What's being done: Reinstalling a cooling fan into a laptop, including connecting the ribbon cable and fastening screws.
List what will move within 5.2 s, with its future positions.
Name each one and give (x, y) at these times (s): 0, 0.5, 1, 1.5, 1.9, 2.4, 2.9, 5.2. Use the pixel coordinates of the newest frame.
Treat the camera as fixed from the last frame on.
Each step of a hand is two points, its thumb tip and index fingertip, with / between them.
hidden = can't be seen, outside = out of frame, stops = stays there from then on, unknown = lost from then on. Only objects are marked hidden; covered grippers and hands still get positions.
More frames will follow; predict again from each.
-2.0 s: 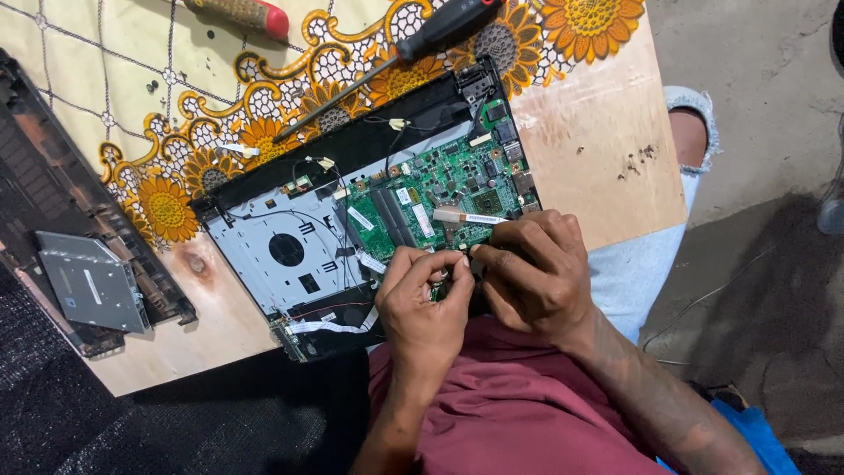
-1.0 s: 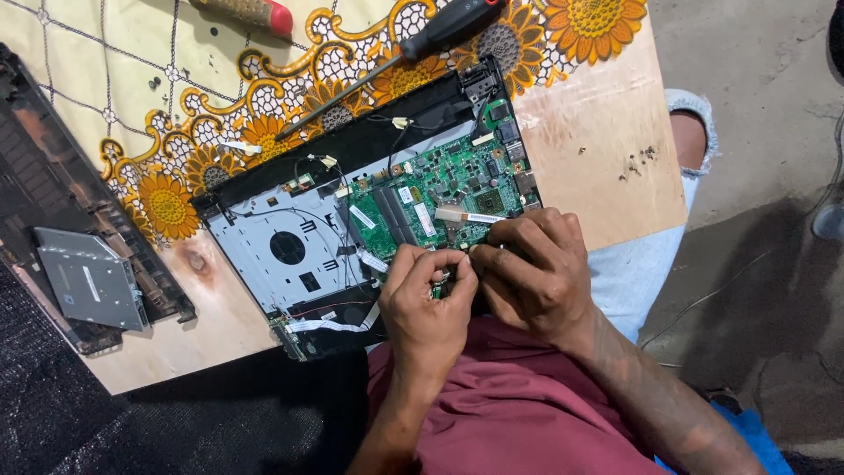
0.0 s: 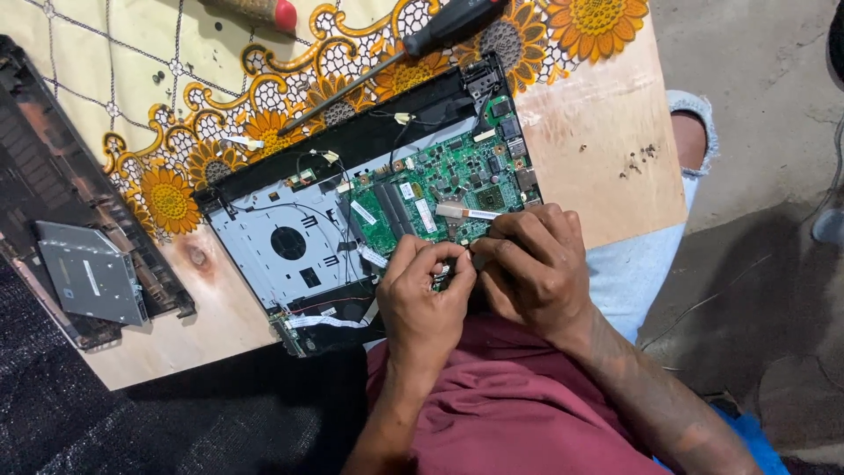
left hand: (463, 259)/(459, 252) (464, 261)/(462, 257) (462, 257)/(458, 256) (462, 257)/(462, 256) (461, 258)/(459, 253) (461, 257)/(457, 252) (450, 267)/(450, 249) (468, 321)/(450, 307)
right hand: (492, 245)/(477, 254) (488, 246)/(477, 254) (489, 244)/(475, 253) (486, 244)/(475, 253) (484, 243)/(473, 254) (499, 244)/(477, 257) (505, 244)/(479, 253) (455, 26)/outside

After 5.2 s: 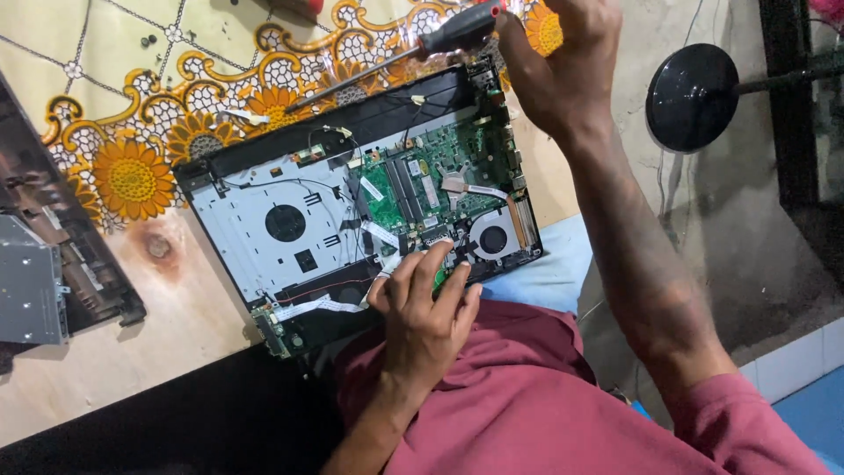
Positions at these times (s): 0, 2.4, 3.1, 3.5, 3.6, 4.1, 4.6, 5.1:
red and tan screwdriver: (298, 5) outside (692, 261) (652, 287) (639, 285) (631, 289) (623, 289) (617, 290)
left hand: (475, 282)/(465, 266) (319, 115)/(374, 23) (485, 237)/(491, 220) (500, 238)/(506, 226) stops
right hand: (503, 9)/outside (619, 236)/(709, 174) (695, 290)/(780, 249) (656, 310)/(741, 290) (641, 309)/(721, 286) (634, 313)/(712, 291) (622, 314)/(698, 295) (613, 318)/(687, 299)

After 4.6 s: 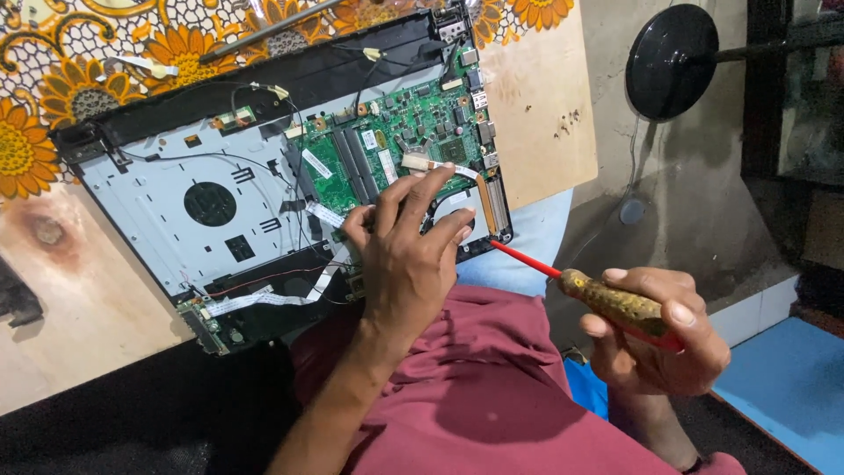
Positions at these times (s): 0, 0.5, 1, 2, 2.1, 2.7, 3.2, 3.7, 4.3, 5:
red and tan screwdriver: (593, 293) (586, 295) (584, 298) (565, 302) (562, 299) (561, 307) (557, 308) (558, 313) (553, 317) (561, 313)
right hand: (591, 323)/(675, 313) (581, 328)/(665, 320) (585, 329)/(664, 321) (577, 362)/(661, 367) (595, 372)/(646, 360) (586, 367)/(655, 377) (604, 371)/(646, 369) (580, 371)/(643, 380) (595, 376)/(635, 405) (613, 380)/(650, 386)

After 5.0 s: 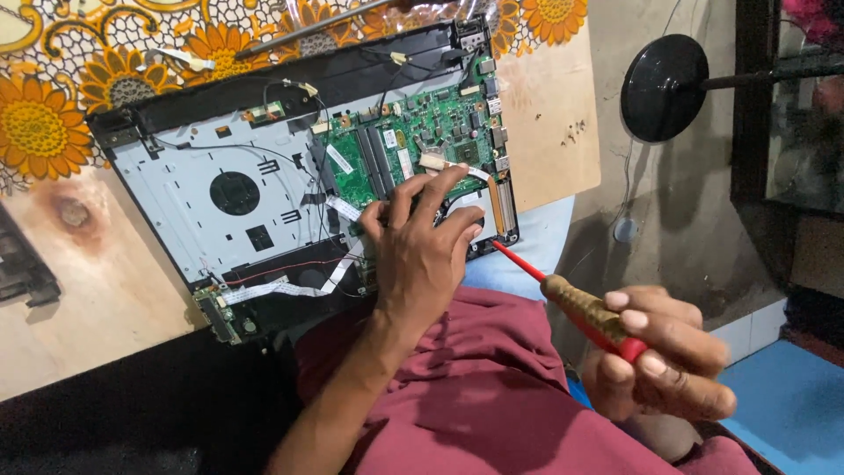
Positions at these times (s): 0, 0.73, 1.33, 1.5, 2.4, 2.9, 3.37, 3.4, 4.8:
red and tan screwdriver: (574, 302) (579, 294) (553, 252) (546, 251) (529, 245) (503, 208) (515, 247) (515, 247) (497, 265)
left hand: (473, 228)/(476, 218) (455, 248)/(448, 219) (447, 291)/(472, 237) (450, 299)/(472, 236) (449, 295)/(475, 239) (454, 299)/(478, 242) (446, 295)/(475, 241) (450, 295)/(475, 241) (493, 304)/(500, 259)
right hand: (624, 365)/(659, 370) (582, 319)/(661, 344) (577, 272)/(647, 297) (562, 266)/(637, 288) (535, 271)/(606, 282) (506, 227)/(569, 214) (569, 302)/(591, 295) (563, 297)/(591, 294) (542, 319)/(589, 332)

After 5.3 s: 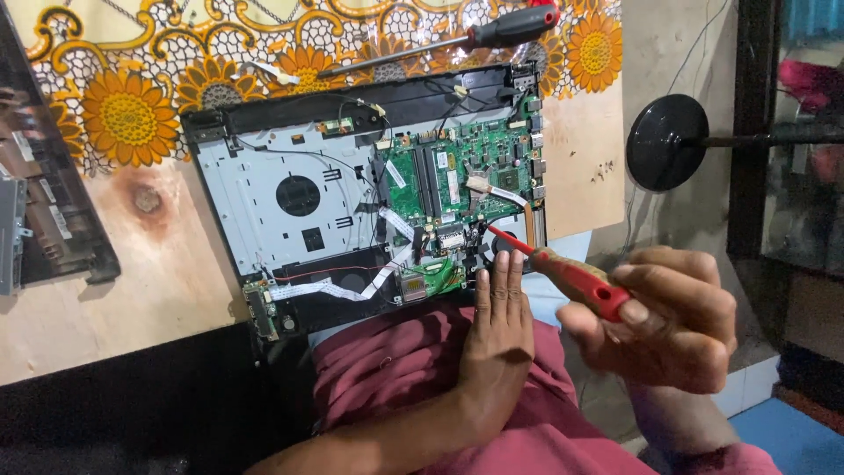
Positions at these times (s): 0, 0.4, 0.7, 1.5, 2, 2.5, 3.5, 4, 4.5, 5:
red and tan screwdriver: (561, 270) (562, 263) (557, 265) (552, 271) (585, 298) (577, 310) (566, 312) (553, 315) (553, 321) (562, 318)
right hand: (574, 325)/(640, 317) (587, 312)/(641, 320) (594, 320)/(647, 314) (588, 308)/(627, 311) (587, 311)/(674, 345) (597, 334)/(640, 317) (576, 342)/(632, 348) (588, 366)/(663, 394) (605, 371)/(639, 378) (605, 352)/(639, 370)

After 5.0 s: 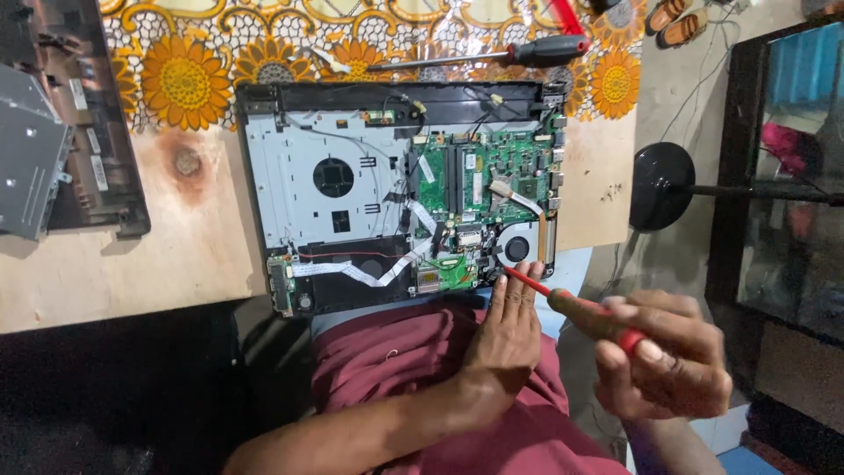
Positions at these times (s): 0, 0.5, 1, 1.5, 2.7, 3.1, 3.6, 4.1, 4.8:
red and tan screwdriver: (578, 310) (576, 320) (588, 335) (605, 355) (624, 370) (681, 395) (641, 373) (630, 385) (643, 327)
left hand: (533, 326)/(527, 291) (534, 323)/(530, 286) (526, 328)/(527, 300) (530, 340)/(524, 295) (530, 340)/(533, 295) (532, 339)/(552, 289) (522, 336)/(527, 287) (523, 312)/(527, 279) (543, 355)/(533, 319)
right hand: (617, 343)/(649, 358) (605, 357)/(648, 365) (622, 375)/(651, 379) (604, 377)/(658, 389) (619, 396)/(662, 385) (650, 419)/(682, 403) (633, 383)/(687, 385) (615, 396)/(666, 407) (720, 358)/(746, 322)

